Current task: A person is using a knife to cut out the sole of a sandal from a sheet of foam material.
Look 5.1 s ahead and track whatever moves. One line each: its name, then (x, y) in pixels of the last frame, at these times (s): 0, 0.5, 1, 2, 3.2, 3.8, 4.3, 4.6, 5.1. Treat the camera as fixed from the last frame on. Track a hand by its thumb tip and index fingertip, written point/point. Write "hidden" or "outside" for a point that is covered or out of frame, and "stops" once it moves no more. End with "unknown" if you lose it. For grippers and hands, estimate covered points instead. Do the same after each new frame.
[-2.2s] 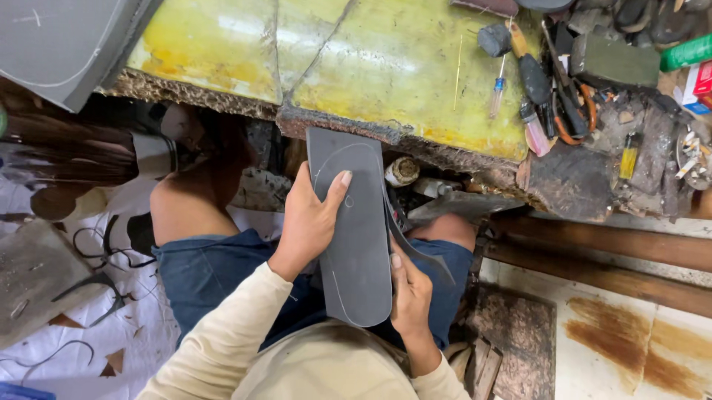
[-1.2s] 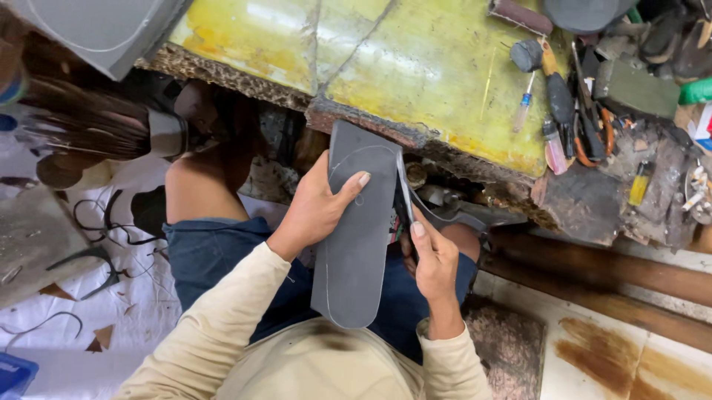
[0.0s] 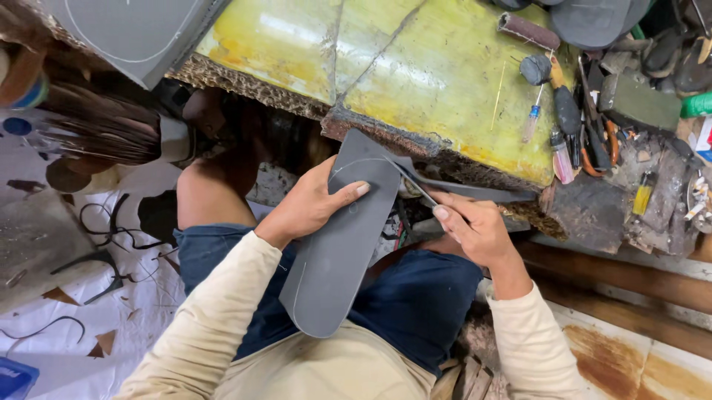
grey foam sole piece marked with a loop: (343, 233) (326, 256) (316, 229) (281, 181) (307, 171) (305, 176) (303, 162) (304, 156) (309, 150)
wide-bladed knife with black handle: (426, 196) (460, 212) (444, 226) (670, 148) (405, 233) (394, 232) (395, 222) (397, 217) (400, 199)
left hand: (375, 179)/(362, 179) (368, 207)/(359, 205) (359, 291)/(369, 261) (342, 206)/(346, 222) (378, 187)/(379, 204) (382, 189)/(381, 202) (376, 185)/(373, 196) (376, 185)/(375, 195) (370, 193)/(370, 198)
right hand: (443, 210)/(429, 196) (472, 233)/(453, 226) (416, 240)/(431, 216) (672, 140)/(676, 138) (403, 259)/(405, 235) (403, 261)/(399, 236) (397, 248)/(392, 228) (400, 237)/(393, 215) (405, 220)/(398, 200)

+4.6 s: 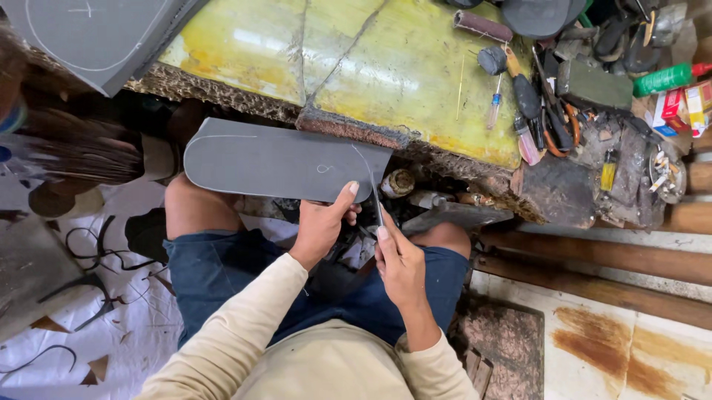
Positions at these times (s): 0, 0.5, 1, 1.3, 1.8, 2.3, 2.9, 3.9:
grey foam sole piece marked with a loop: (285, 162) (290, 157) (289, 156) (302, 156) (307, 127) (305, 123) (306, 117) (310, 109)
wide-bladed knife with black handle: (379, 213) (381, 196) (380, 184) (397, 220) (386, 212) (384, 204) (384, 199) (376, 175)
left hand: (357, 184)/(357, 194) (351, 193)/(353, 199) (354, 188)/(354, 198) (370, 211)/(365, 196) (355, 157)/(323, 142) (351, 158)/(325, 141) (346, 153)/(320, 141) (343, 152)/(323, 146)
right hand: (383, 232)/(375, 212) (387, 216)/(379, 198) (390, 201)/(382, 186) (398, 241)/(380, 244) (391, 237)/(389, 219) (388, 223)/(371, 247) (382, 217)/(383, 247) (380, 195)/(373, 175)

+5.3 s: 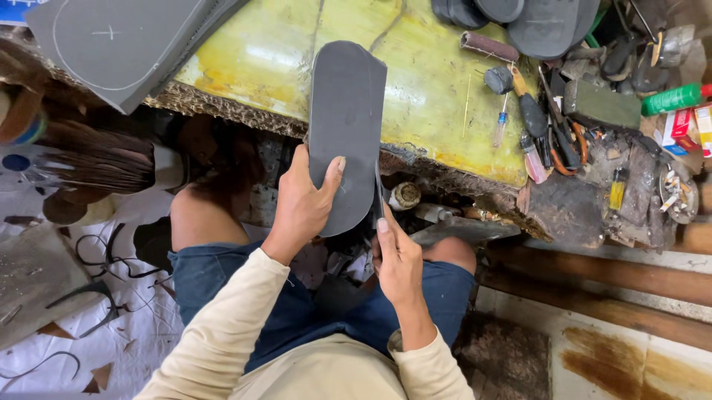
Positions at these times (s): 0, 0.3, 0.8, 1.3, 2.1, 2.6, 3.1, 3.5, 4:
grey foam sole piece marked with a loop: (345, 136) (345, 134) (348, 193) (347, 193) (361, 237) (348, 235) (342, 234) (334, 235) (327, 231)
wide-bladed knife with black handle: (380, 202) (383, 183) (383, 226) (379, 208) (389, 228) (388, 198) (389, 200) (392, 197) (393, 195)
left hand: (343, 158)/(324, 155) (344, 156)/(326, 152) (344, 147)/(329, 153) (345, 139)/(331, 151) (360, 189)/(353, 202) (359, 181)/(350, 197) (357, 181)/(345, 199) (354, 186)/(341, 201) (349, 186)/(332, 201)
right hand: (388, 226)/(379, 205) (389, 203)/(380, 185) (393, 250)/(383, 231) (387, 226)/(371, 243) (394, 246)/(382, 238) (402, 214)/(381, 233) (400, 205)/(384, 200) (408, 208)/(388, 208) (399, 221)/(393, 208)

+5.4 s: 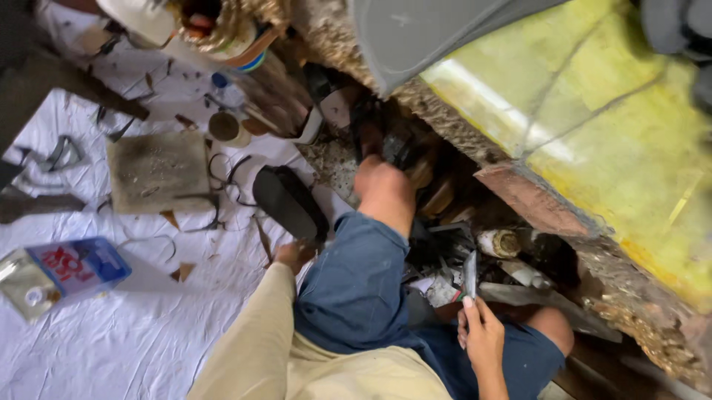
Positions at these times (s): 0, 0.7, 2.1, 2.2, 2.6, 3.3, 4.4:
wide-bladed knife with black handle: (469, 283) (564, 303) outside outside outside (520, 302) (541, 282)
grey foam sheet with sole outline and cross mark: (428, 28) (428, 28) (547, 215) (525, 211) (509, 193) (485, 216) (468, 207)
left hand: (317, 250)/(311, 239) (407, 69)/outside (515, 276)/(502, 230) (511, 273)/(500, 237) (495, 247)/(486, 228) (502, 245)/(486, 236) (497, 240)/(483, 222)
right hand: (467, 298)/(462, 317) (573, 334)/(556, 307) outside outside outside (504, 330)/(521, 304) (541, 315)/(538, 289)

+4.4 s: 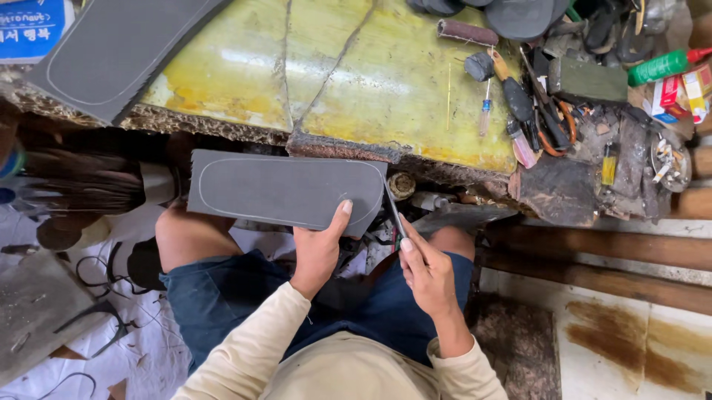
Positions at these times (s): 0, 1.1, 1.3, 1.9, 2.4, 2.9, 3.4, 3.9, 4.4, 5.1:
wide-bladed knife with black handle: (396, 216) (410, 219) (394, 226) (382, 229) (386, 216) (387, 200) (395, 215) (616, 134) (645, 91) (573, 225)
grey foam sheet with sole outline and cross mark: (287, 192) (282, 181) (322, 116) (310, 116) (318, 104) (322, 106) (330, 130) (339, 143) stops
left hand: (344, 202)/(329, 192) (361, 220)/(340, 197) (334, 172)/(317, 167) (337, 167)/(319, 166) (339, 158)/(310, 155) (339, 154)/(310, 145) (335, 173)/(317, 168) (320, 164)/(313, 164) (325, 154)/(330, 157) (327, 153)/(321, 157)
right hand: (408, 242)/(397, 222) (423, 243)/(411, 221) (395, 260)/(394, 236) (385, 259)/(387, 234) (396, 248)/(390, 225) (401, 228)/(390, 210) (408, 237)/(396, 214) (625, 121)/(615, 112) (624, 112)/(645, 90) (575, 248)/(571, 227)

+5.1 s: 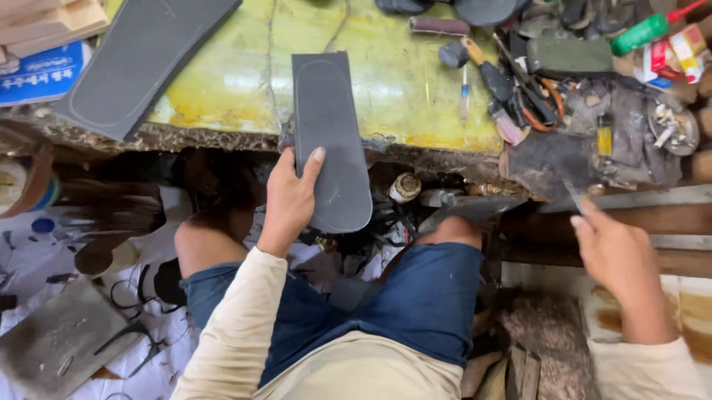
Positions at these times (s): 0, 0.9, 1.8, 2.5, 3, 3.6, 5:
wide-bladed knife with black handle: (576, 200) (380, 229) (376, 201) (384, 227) (387, 228) (385, 225) (395, 235)
grey foam sheet with sole outline and cross mark: (330, 141) (331, 141) (331, 142) (340, 190) (346, 195) (345, 193) (363, 240)
left hand: (319, 150)/(316, 156) (323, 150)/(317, 163) (325, 150)/(316, 166) (312, 160)/(312, 176) (323, 154)/(321, 164) (321, 153)/(316, 158) (358, 199)/(350, 200)
right hand: (580, 222)/(575, 203) (393, 258)/(386, 233) (388, 225)/(379, 204) (401, 250)/(387, 232) (401, 257)/(389, 239) (399, 245)/(382, 230) (400, 247)/(386, 234)

